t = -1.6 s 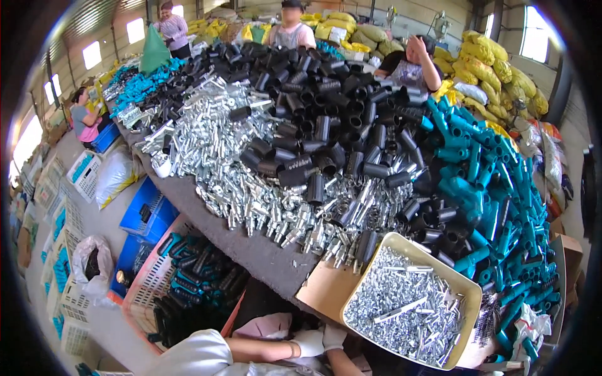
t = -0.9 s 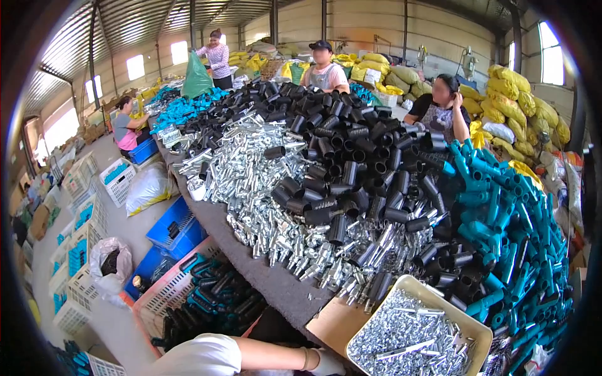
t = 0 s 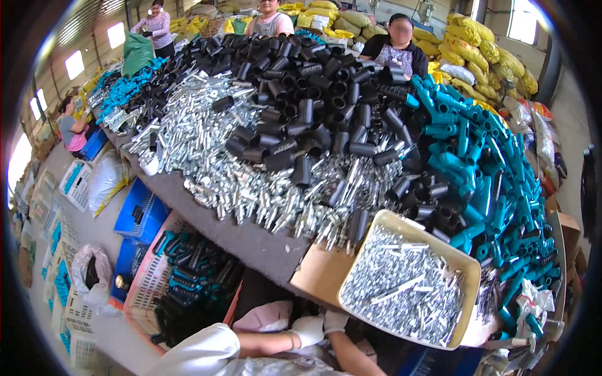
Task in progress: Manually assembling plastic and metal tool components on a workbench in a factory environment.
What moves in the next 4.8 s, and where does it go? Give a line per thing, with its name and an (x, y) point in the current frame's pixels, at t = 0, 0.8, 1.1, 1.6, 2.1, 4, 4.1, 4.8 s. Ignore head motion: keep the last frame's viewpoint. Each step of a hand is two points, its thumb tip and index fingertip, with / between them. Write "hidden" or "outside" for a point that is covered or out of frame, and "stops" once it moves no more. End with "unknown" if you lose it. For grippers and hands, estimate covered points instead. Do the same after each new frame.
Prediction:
assembled teal and black tool: hidden (161, 217) (164, 241) hidden hidden hidden hidden hidden
slotted silver metal tube: hidden hidden hidden hidden hidden (398, 160) (402, 161) (325, 328)
left hand: (321, 331)/(320, 323) (164, 226)/(157, 210) (172, 248)/(169, 240) (247, 296)/(259, 279) (393, 243)/(390, 241) (390, 175)/(386, 164) (396, 174)/(394, 162) (325, 348)/(327, 330)
right hand: (322, 309)/(326, 303) (355, 326)/(348, 320) (344, 340)/(338, 334) (440, 312)/(442, 303) (430, 300)/(435, 293) (441, 314)/(452, 304) (443, 315)/(451, 306) (342, 337)/(346, 303)

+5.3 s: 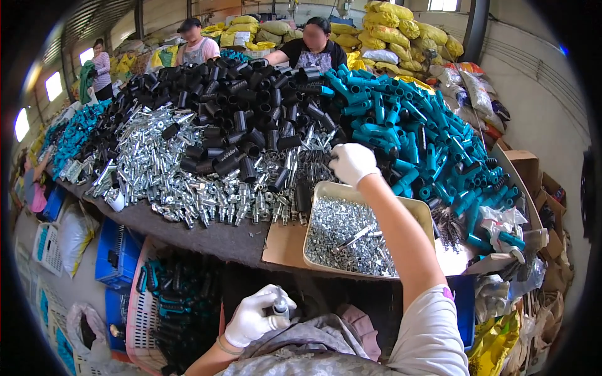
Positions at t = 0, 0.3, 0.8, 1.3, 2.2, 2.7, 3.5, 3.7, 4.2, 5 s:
slotted silver metal tube: (280, 305) (282, 303) (299, 307) (295, 283) (321, 321) (311, 317) (321, 315) (318, 314) (320, 305) (349, 258)
steel coil spring: hidden (378, 188) (382, 187) (352, 293) (335, 324) (332, 309) (344, 308) (342, 307) (344, 299) hidden
steel coil spring: hidden (357, 189) (365, 195) (374, 201) stops
thin metal rod: hidden hidden hidden hidden hidden hidden (371, 233) (374, 232) (382, 210) (395, 211)
left hand: (296, 324)/(292, 307) (301, 324)/(300, 304) (300, 313)/(293, 296) (265, 275)/(260, 251) (318, 333)/(326, 312) (309, 328)/(309, 308) (319, 327)/(319, 307) (317, 326)/(316, 306) (318, 317)/(316, 296) (350, 258)/(354, 245)
right hand: (334, 164)/(337, 158) (374, 189)/(374, 183) (389, 184)/(387, 178) (371, 301)/(366, 285) (335, 326)/(330, 313) (387, 223)/(384, 222) (379, 242)/(378, 233) (384, 239)/(383, 231) (385, 213)/(389, 205) (392, 218)/(395, 214)

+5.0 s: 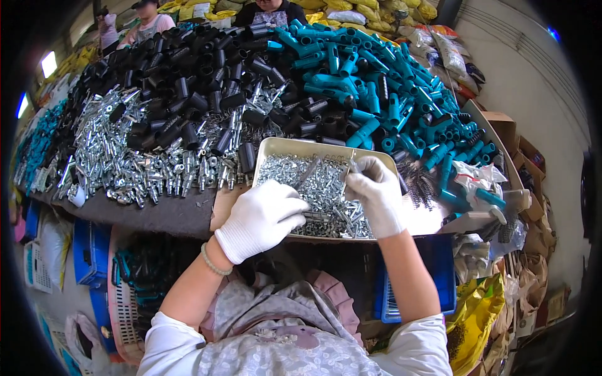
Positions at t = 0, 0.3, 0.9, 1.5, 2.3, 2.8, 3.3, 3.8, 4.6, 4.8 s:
slotted silver metal tube: (299, 222) (296, 219) (290, 214) stops
thin metal rod: (352, 165) (320, 210) (294, 247) (238, 276) (256, 284) (255, 271) (254, 267) (258, 259) (263, 253) (259, 253)
short metal plunger: hidden hidden hidden (261, 341) (269, 296) (277, 298) (274, 294) (276, 288) (277, 282) (274, 282)
left hand: (302, 221)/(305, 207) (309, 239)/(312, 198) (297, 258)/(295, 234) (219, 248)/(224, 255) (240, 259)/(240, 262) (197, 209)/(198, 203) (196, 205)/(192, 205) (226, 254)/(219, 248) (254, 276)/(253, 271) (261, 282)/(262, 277)
right hand: (348, 173)/(352, 168) (328, 204)/(333, 194) (303, 236)/(304, 228) (264, 337)/(266, 329) (272, 297)/(259, 289) (280, 292)/(263, 291) (280, 288)/(262, 286) (280, 284)/(262, 279) (282, 281)/(264, 273) (276, 284)/(263, 272)

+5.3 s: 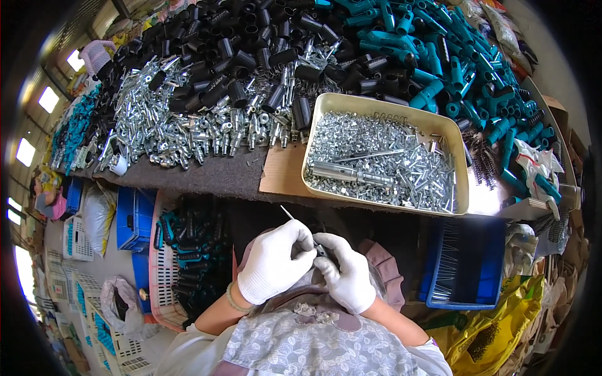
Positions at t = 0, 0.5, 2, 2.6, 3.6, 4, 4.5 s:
slotted silver metal tube: (351, 175) (351, 175) (362, 179) (354, 240) (304, 269) (304, 272) (316, 281)
steel coil spring: hidden hidden hidden (393, 239) (335, 264) (334, 269) (340, 279)
thin metal rod: (294, 221) (306, 217) (364, 220) hidden (356, 265) (349, 265) hidden
short metal plunger: (321, 252) (327, 245) (395, 236) (432, 195) (384, 260) (375, 261) (357, 277)
left hand: (311, 251)/(307, 244) (324, 241)/(313, 220) (348, 184)/(360, 166) (342, 250)/(356, 226) (310, 279)/(319, 257) (313, 285)/(321, 265) (315, 296)/(324, 273)
right hand: (317, 257)/(317, 235) (325, 250)/(316, 235) (392, 238)/(389, 231) (433, 196)/(427, 188) (377, 266)/(378, 258) (364, 272)/(364, 259) (340, 287)/(348, 269)

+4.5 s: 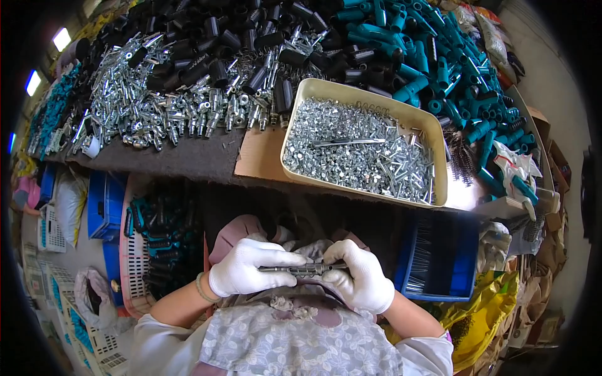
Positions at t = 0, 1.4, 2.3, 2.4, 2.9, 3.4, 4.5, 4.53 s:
slotted silver metal tube: (293, 270) (299, 248) (316, 249) (318, 247) (307, 268) (300, 266) hidden hidden
teal plastic housing: (486, 150) (486, 150) (496, 128) (460, 158) (371, 256) (337, 265) (336, 254) (335, 254)
left hand: (292, 286)/(302, 262) (299, 264)/(302, 239) (317, 263)/(318, 239) (321, 260)/(322, 235) (304, 281)/(312, 258) (314, 281)/(319, 248) (324, 273)/(331, 241) (324, 273)/(330, 240)
right hand: (318, 276)/(326, 258) (456, 193)/(454, 182) (497, 142)/(496, 139) (469, 179)/(463, 169) (381, 260)/(374, 243) (346, 278)/(341, 249) (382, 157)/(386, 155) (383, 156)/(386, 155)

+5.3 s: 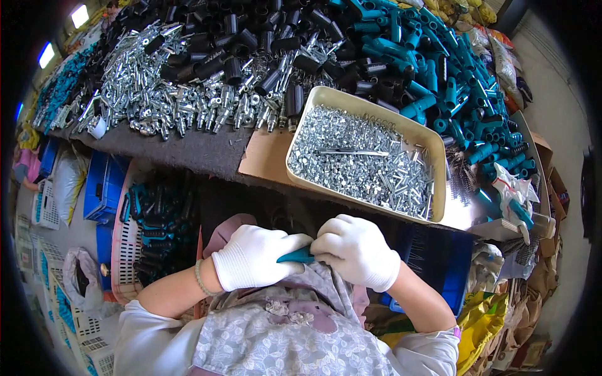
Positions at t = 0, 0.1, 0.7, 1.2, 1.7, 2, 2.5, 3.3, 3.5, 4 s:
teal plastic housing: (303, 256) (303, 255) (307, 265) (310, 254) (310, 243) (302, 243) (297, 250) (306, 217) (306, 200) (296, 201)
left hand: (302, 268)/(304, 245) (302, 268)/(304, 245) (300, 281)/(307, 254) (295, 272)/(302, 242) (293, 257)/(304, 223) (291, 242)/(310, 207) (300, 265)/(307, 215) (297, 244)/(295, 207) (298, 234)/(300, 200) (295, 239)/(292, 202)
right hand: (319, 257)/(318, 251) (319, 256)/(318, 252) (312, 281)/(311, 258) (354, 174)/(360, 170) (349, 192)/(350, 189) (311, 241)/(314, 232) (313, 263)/(306, 236) (358, 206)/(361, 202) (310, 223)/(315, 221) (292, 219)/(301, 193)

